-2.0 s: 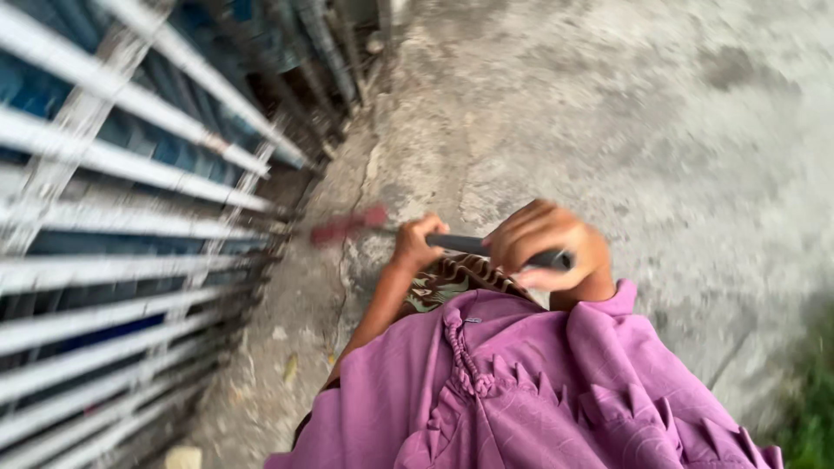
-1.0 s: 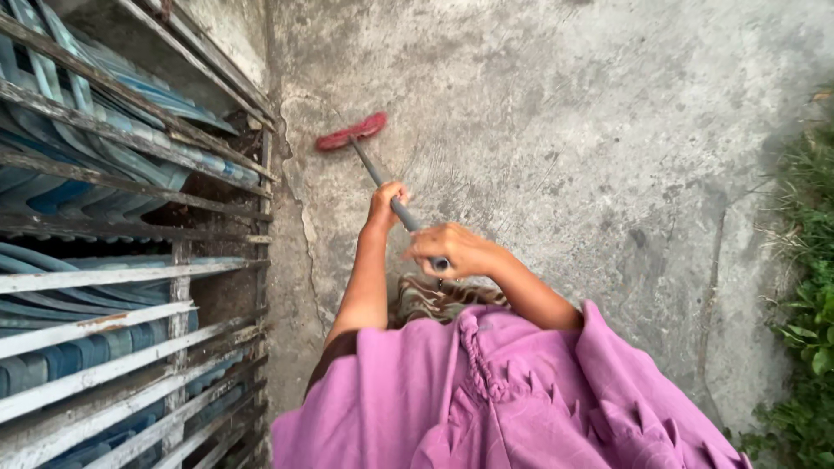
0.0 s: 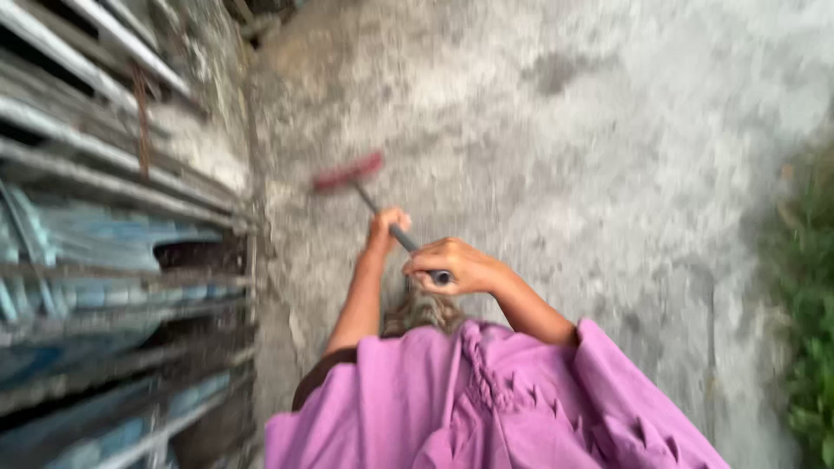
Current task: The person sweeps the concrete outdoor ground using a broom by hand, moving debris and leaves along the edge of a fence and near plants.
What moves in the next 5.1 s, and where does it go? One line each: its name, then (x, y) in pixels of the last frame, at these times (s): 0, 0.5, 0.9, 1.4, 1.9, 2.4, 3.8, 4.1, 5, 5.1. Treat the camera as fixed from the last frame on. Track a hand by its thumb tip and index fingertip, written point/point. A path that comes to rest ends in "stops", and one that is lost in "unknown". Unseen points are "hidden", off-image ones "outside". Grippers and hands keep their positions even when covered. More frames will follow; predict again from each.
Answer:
red broom with gray handle: (392, 228) (420, 176) (391, 58) outside outside outside outside outside outside outside
left hand: (410, 220)/(405, 222) (431, 201)/(427, 200) (406, 75)/(398, 80) (427, 20)/(430, 22) outside outside outside outside outside outside
right hand: (420, 278)/(409, 274) (500, 158)/(496, 169) (399, 60)/(403, 62) outside outside outside outside outside outside outside

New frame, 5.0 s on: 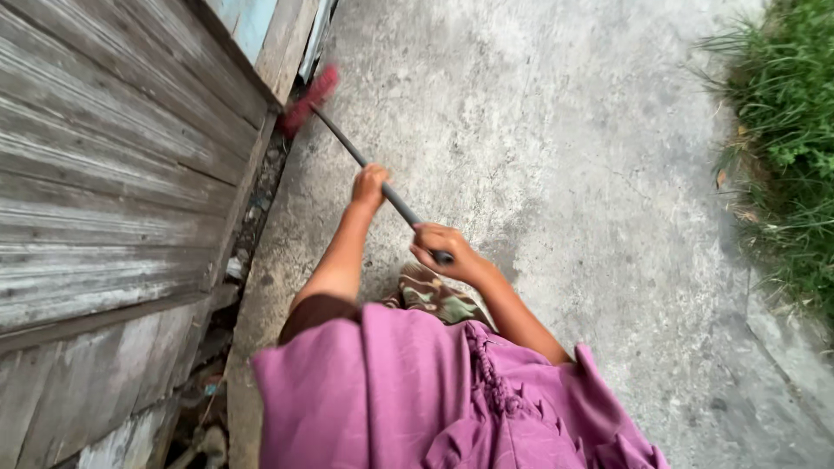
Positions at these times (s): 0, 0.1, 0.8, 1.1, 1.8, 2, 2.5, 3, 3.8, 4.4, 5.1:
red broom with gray handle: (380, 185) (392, 189) (516, 163) (414, 114) (593, 77) (537, 46) (544, 12) outside (606, 38) (686, 103) outside
left hand: (393, 178)/(389, 178) (406, 178)/(408, 181) (518, 181)/(511, 184) (419, 134)/(418, 133) (586, 115)/(583, 116) (525, 92)/(520, 88) (532, 67)/(531, 67) (597, 27)/(594, 27) (596, 92)/(595, 91) (648, 140)/(642, 132) (801, 201)/(798, 196)
right hand: (413, 247)/(431, 253) (414, 237)/(422, 245) (562, 217)/(578, 228) (460, 133)/(467, 138) (578, 82)/(595, 84) (623, 38)/(625, 59) outside outside outside (755, 95)/(728, 108) outside

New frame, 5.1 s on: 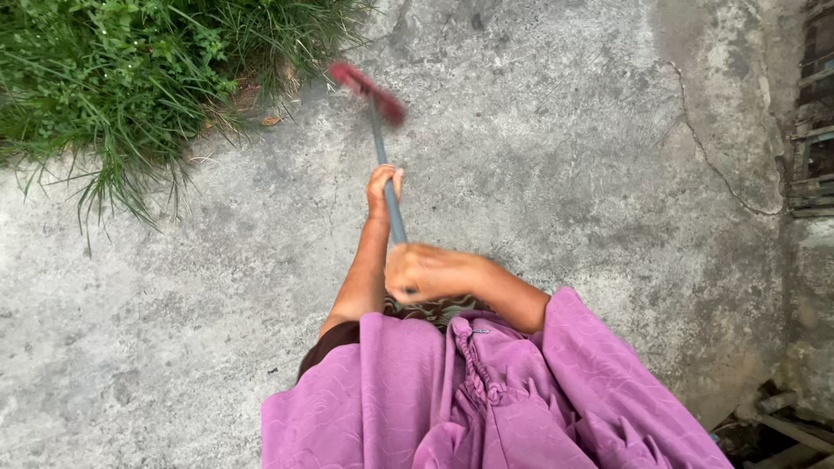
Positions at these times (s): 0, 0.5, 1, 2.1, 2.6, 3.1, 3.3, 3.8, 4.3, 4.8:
red broom with gray handle: (388, 189) (420, 193) (455, 72) outside outside outside outside outside outside outside
left hand: (401, 170)/(398, 175) (437, 189)/(436, 188) (468, 83)/(457, 88) (433, 4)/outside (391, 59)/(398, 44) outside (470, 10)/(468, 5) outside (464, 40)/(464, 30) outside
right hand: (391, 296)/(409, 292) (472, 193)/(500, 199) (494, 147)/(503, 138) outside outside outside outside outside outside outside

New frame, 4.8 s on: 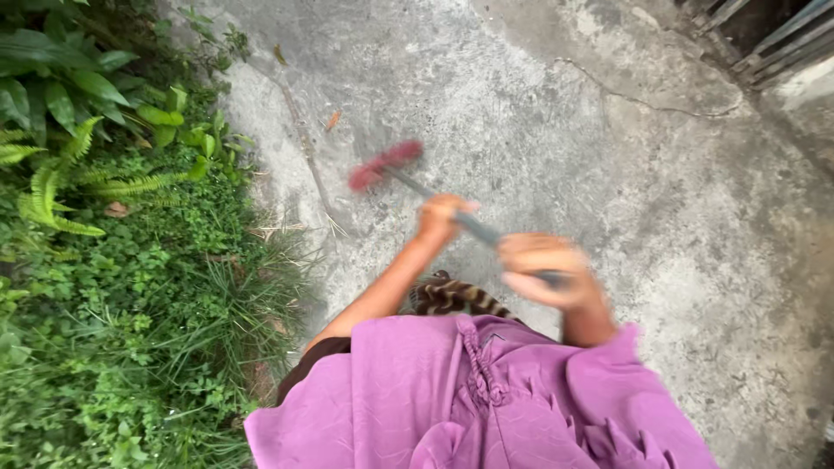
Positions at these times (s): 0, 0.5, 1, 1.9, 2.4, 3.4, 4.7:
red broom with gray handle: (456, 215) (520, 214) (482, 149) (479, 55) (561, 41) outside outside
left hand: (471, 208)/(473, 210) (506, 235)/(518, 232) (484, 160)/(478, 160) (481, 78)/(472, 78) (552, 92)/(542, 92) (699, 10)/(680, 13) outside
right hand: (509, 279)/(525, 286) (570, 240)/(595, 248) (544, 193)/(542, 196) (515, 62)/(522, 80) outside outside outside

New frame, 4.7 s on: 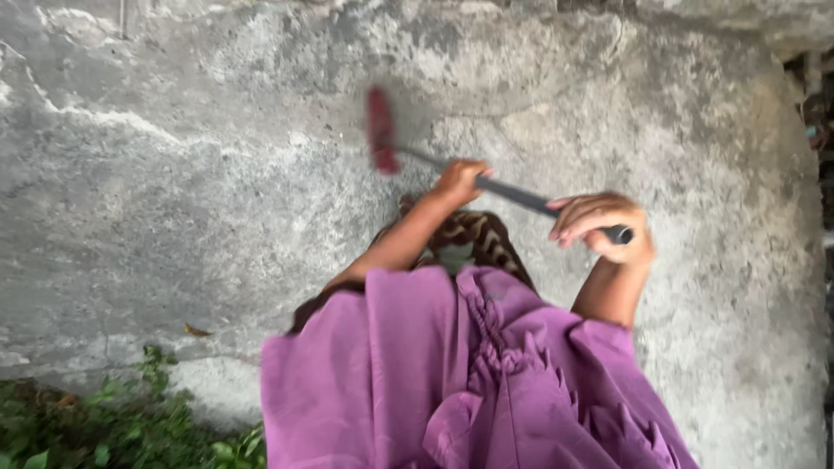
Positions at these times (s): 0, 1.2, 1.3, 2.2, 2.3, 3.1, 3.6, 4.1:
red broom with gray handle: (476, 181) (577, 65) (553, 59) outside outside outside outside outside
left hand: (486, 179)/(487, 174) (547, 90)/(545, 89) (526, 82)/(527, 79) outside outside outside outside outside
right hand: (585, 240)/(569, 238) (689, 95)/(676, 95) (659, 73)/(649, 76) outside outside outside outside outside

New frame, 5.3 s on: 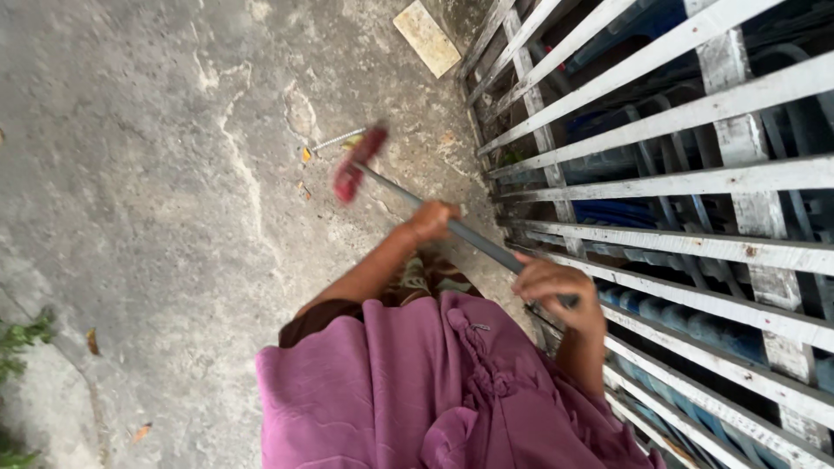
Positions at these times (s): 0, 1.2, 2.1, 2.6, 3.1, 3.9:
red broom with gray handle: (451, 224) (414, 72) (419, 120) (408, 152) (558, 246) (510, 307)
thin white stick: (339, 139) (258, 82) stops
yellow-green leaf: (353, 141) (253, 72) stops
left hand: (449, 232)/(457, 222) (423, 108)/(428, 97) (437, 149)/(444, 138) (410, 169)/(418, 158) (541, 252)/(551, 245) (496, 300)/(502, 292)
right hand: (537, 295)/(523, 295) (507, 41)/(498, 30) (510, 95)/(497, 88) (493, 195)/(481, 191) (655, 329)/(647, 323) (621, 383)/(615, 387)

